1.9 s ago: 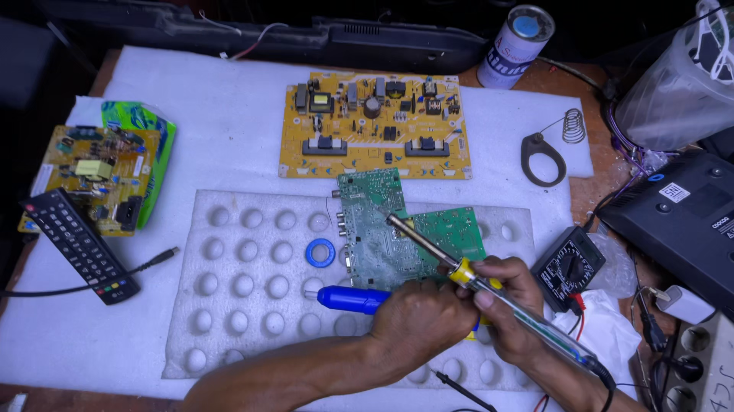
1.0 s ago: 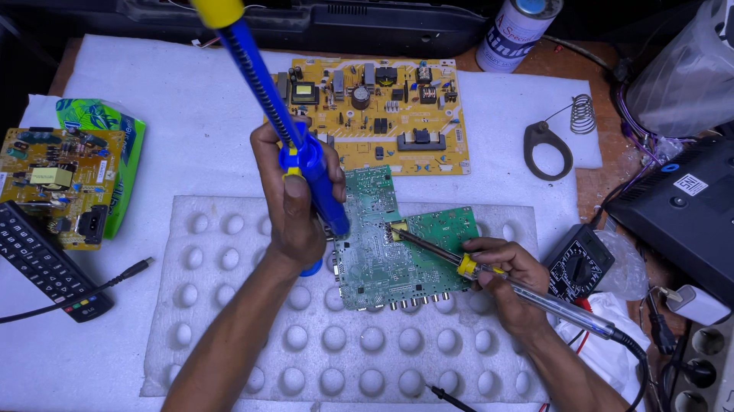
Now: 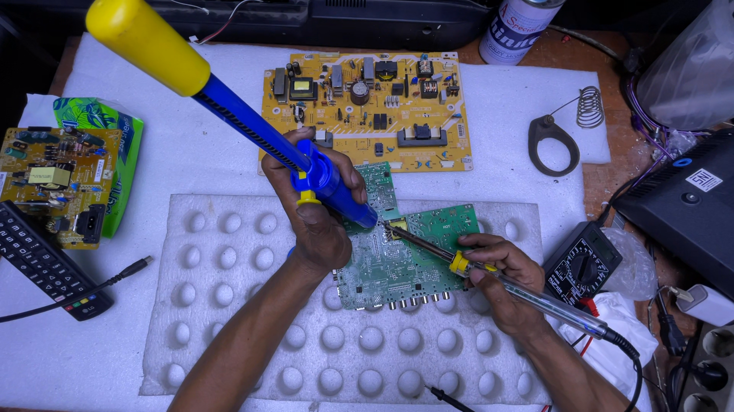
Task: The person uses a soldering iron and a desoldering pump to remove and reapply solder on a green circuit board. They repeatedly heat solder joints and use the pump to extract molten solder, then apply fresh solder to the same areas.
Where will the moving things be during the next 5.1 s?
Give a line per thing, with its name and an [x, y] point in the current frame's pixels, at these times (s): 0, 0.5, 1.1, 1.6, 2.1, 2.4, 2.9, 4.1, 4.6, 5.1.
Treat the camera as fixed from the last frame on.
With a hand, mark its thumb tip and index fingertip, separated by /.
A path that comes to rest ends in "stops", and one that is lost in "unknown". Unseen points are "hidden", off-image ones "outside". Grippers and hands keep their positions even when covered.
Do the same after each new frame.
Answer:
blue and yellow desoldering pump: [313, 175] [311, 176] [318, 178] [357, 219] [335, 168] [337, 170] [339, 174] [455, 347] [466, 342] [362, 230]
soldering iron with yellow collar: [460, 264] [459, 266] [459, 266] [479, 264] [479, 259] [489, 271] [487, 278] [551, 316] [502, 281] [612, 199]
left hand: [304, 213]/[304, 133] [300, 215]/[301, 137] [306, 219]/[308, 138] [366, 272]/[359, 185] [364, 192]/[334, 154] [370, 214]/[337, 156] [374, 214]/[340, 153] [479, 322]/[472, 325] [486, 308]/[467, 321] [387, 238]/[371, 209]
right hand: [474, 269]/[470, 258] [474, 269]/[468, 258] [473, 269]/[467, 258] [496, 268]/[490, 259] [496, 265]/[489, 253] [510, 277]/[500, 266] [508, 288]/[501, 276] [586, 365]/[580, 323] [530, 314]/[525, 280] [650, 248]/[639, 194]

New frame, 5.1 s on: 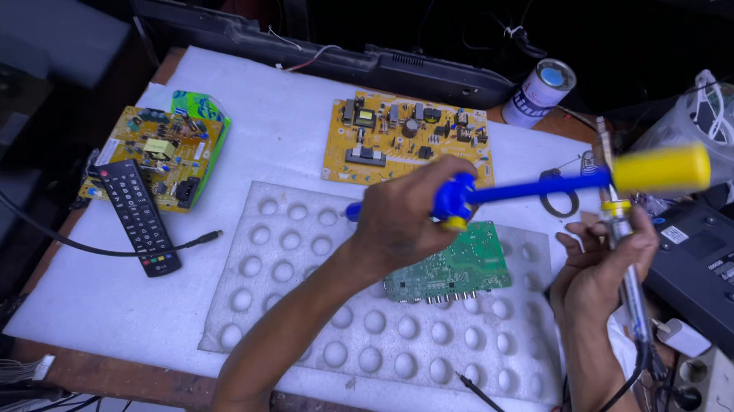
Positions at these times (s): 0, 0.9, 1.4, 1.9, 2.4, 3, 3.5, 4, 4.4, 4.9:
blue and yellow desoldering pump: [454, 198] [257, 105] [231, 103] [378, 156] [380, 175] [398, 170] [390, 171] [382, 176] stops
soldering iron with yellow collar: [616, 211] [419, 222] [439, 226] [596, 227] [614, 227] [514, 272] [497, 273] [484, 269] stops
left hand: [467, 209]/[470, 180] [232, 100]/[271, 65] [203, 102]/[245, 63] [397, 184]/[387, 153] [400, 212]/[384, 172] [405, 214]/[408, 161] [402, 209]/[398, 162] [393, 212]/[385, 171] stops
right hand: [644, 239]/[633, 212] [405, 240]/[403, 234] [424, 247]/[426, 240] [574, 230]/[577, 230] [600, 242]/[606, 231] [522, 284]/[518, 268] [511, 282]/[504, 269] [494, 276]/[490, 264] [490, 280]/[487, 265] [489, 282]/[485, 266]

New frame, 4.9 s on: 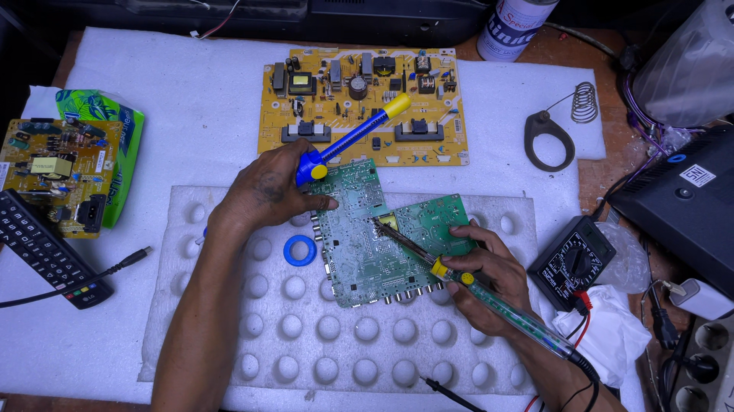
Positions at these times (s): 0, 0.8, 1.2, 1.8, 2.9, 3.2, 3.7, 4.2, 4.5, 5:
blue and yellow desoldering pump: [312, 168] [313, 169] [313, 169] [313, 169] [311, 169] [305, 168] [296, 177] [296, 170] [310, 174] [278, 178]
left hand: [328, 209]/[316, 159] [330, 207]/[318, 160] [329, 208]/[317, 161] [331, 207]/[319, 159] [330, 208]/[317, 160] [318, 210]/[305, 157] [306, 217]/[296, 173] [307, 207]/[298, 163] [312, 204]/[306, 168] [302, 214]/[277, 187]

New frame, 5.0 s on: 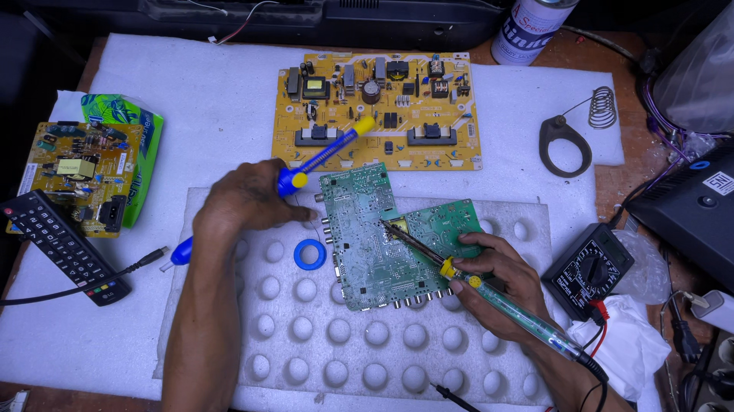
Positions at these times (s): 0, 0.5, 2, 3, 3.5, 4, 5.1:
blue and yellow desoldering pump: [291, 181] [315, 189] [345, 213] [353, 223] [354, 222] [318, 190] [319, 172]
soldering iron with yellow collar: [448, 269] [449, 269] [452, 270] [451, 269] [452, 269] [443, 281] [538, 262]
small blue solder wire spool: [310, 254] [310, 254] [326, 256] [328, 261] [328, 260] [321, 247] [303, 245]
left hand: [315, 218]/[290, 190] [306, 216]/[308, 186] [352, 236]/[362, 236] [367, 253]/[368, 248] [367, 249]/[368, 246] [340, 214]/[339, 205] [335, 182]/[320, 150]
right hand: [455, 282]/[459, 268] [455, 283]/[458, 267] [459, 282]/[463, 267] [458, 282]/[462, 267] [458, 282]/[462, 267] [450, 300]/[450, 283] [539, 280]/[563, 265]

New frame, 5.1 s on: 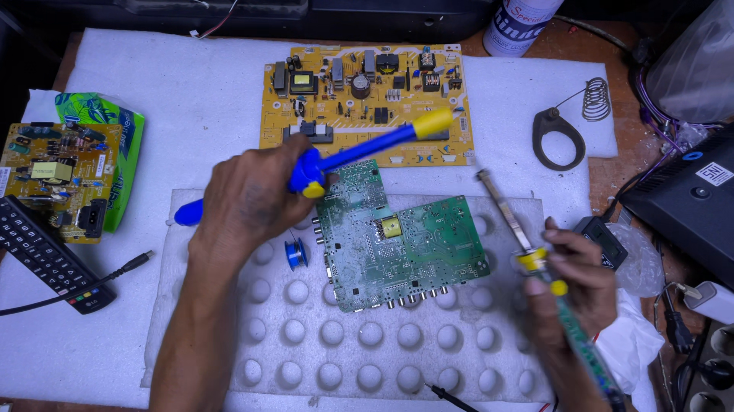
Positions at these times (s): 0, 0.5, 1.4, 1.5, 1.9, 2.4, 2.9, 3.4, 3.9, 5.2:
blue and yellow desoldering pump: [307, 173] [450, 315] [241, 152] [262, 161] [289, 173] [293, 165] [302, 170] [304, 172] [301, 172] [349, 191]
soldering iron with yellow collar: [532, 261] [534, 257] [428, 294] [428, 293] [426, 293] [424, 293] [421, 294] [420, 295] [421, 295] [436, 302]
left hand: [324, 183]/[308, 149] [446, 298]/[451, 302] [249, 176]/[243, 116] [273, 191]/[263, 118] [289, 207]/[288, 123] [291, 193]/[283, 128] [298, 200]/[297, 130] [297, 206]/[299, 130] [295, 206]/[299, 132] [347, 209]/[358, 162]
right hand: [534, 279]/[558, 264] [550, 282]/[547, 254] [433, 314]/[441, 294] [431, 314]/[440, 296] [429, 311]/[437, 292] [427, 310]/[435, 294] [424, 312]/[430, 299] [424, 313]/[432, 300] [425, 312]/[433, 300] [437, 317]/[446, 302]

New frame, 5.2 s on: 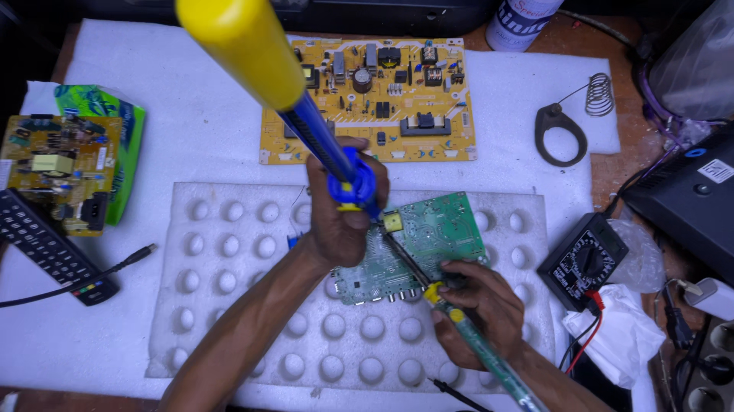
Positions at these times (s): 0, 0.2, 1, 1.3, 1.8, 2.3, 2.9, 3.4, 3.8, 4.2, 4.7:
blue and yellow desoldering pump: [350, 183] [340, 220] [322, 160] [347, 192] [442, 306] [448, 322] [277, 162] [264, 156] [282, 160] stops
soldering iron with yellow collar: [435, 294] [463, 283] [454, 274] [597, 243] [555, 273] [481, 287] [431, 284] [428, 283] [426, 284] [428, 282] [432, 280]
left hand: [348, 201]/[359, 154] [355, 252]/[351, 181] [345, 172]/[324, 140] [352, 192]/[342, 180] [436, 283]/[437, 296] [450, 295]/[449, 312] [321, 202]/[291, 133] [264, 188]/[261, 119] [276, 193]/[277, 122] stops
right hand: [435, 309]/[444, 295] [471, 304]/[481, 289] [465, 285]/[474, 271] [604, 266]/[623, 247] [569, 298]/[575, 275] [496, 309]/[496, 283] [439, 299]/[445, 281] [435, 301]/[442, 283] [430, 301]/[437, 284] [432, 300]/[440, 283] [438, 297]/[443, 280]

